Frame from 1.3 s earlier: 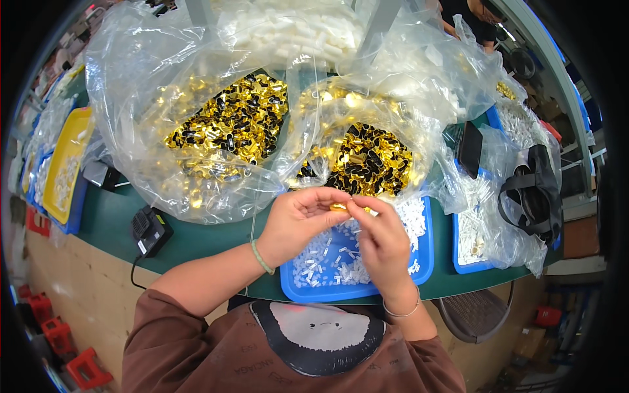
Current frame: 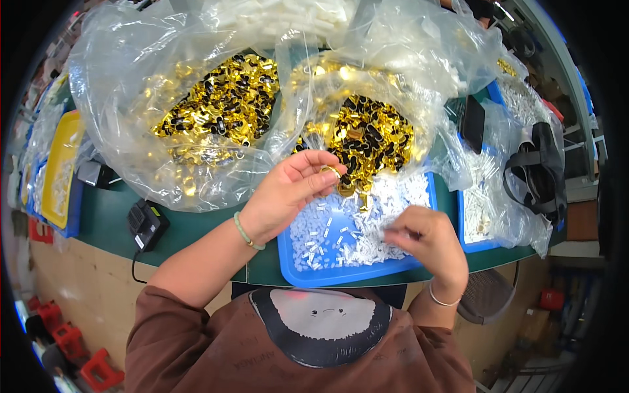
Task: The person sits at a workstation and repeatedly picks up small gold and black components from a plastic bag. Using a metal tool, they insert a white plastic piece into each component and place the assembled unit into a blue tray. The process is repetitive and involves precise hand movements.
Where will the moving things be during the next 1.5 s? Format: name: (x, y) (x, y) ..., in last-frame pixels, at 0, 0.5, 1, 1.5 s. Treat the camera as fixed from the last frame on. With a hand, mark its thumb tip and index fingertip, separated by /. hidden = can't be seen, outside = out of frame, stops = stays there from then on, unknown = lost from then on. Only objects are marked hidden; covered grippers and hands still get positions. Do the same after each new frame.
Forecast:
small gold and black component: (331, 172) (330, 171) (340, 177) (343, 181)
metal tweezers: (398, 232) (399, 207) (407, 197) (393, 176)
right hand: (390, 241)/(397, 233) (391, 211)/(398, 202) (398, 200)/(400, 192) (369, 183)/(374, 181)

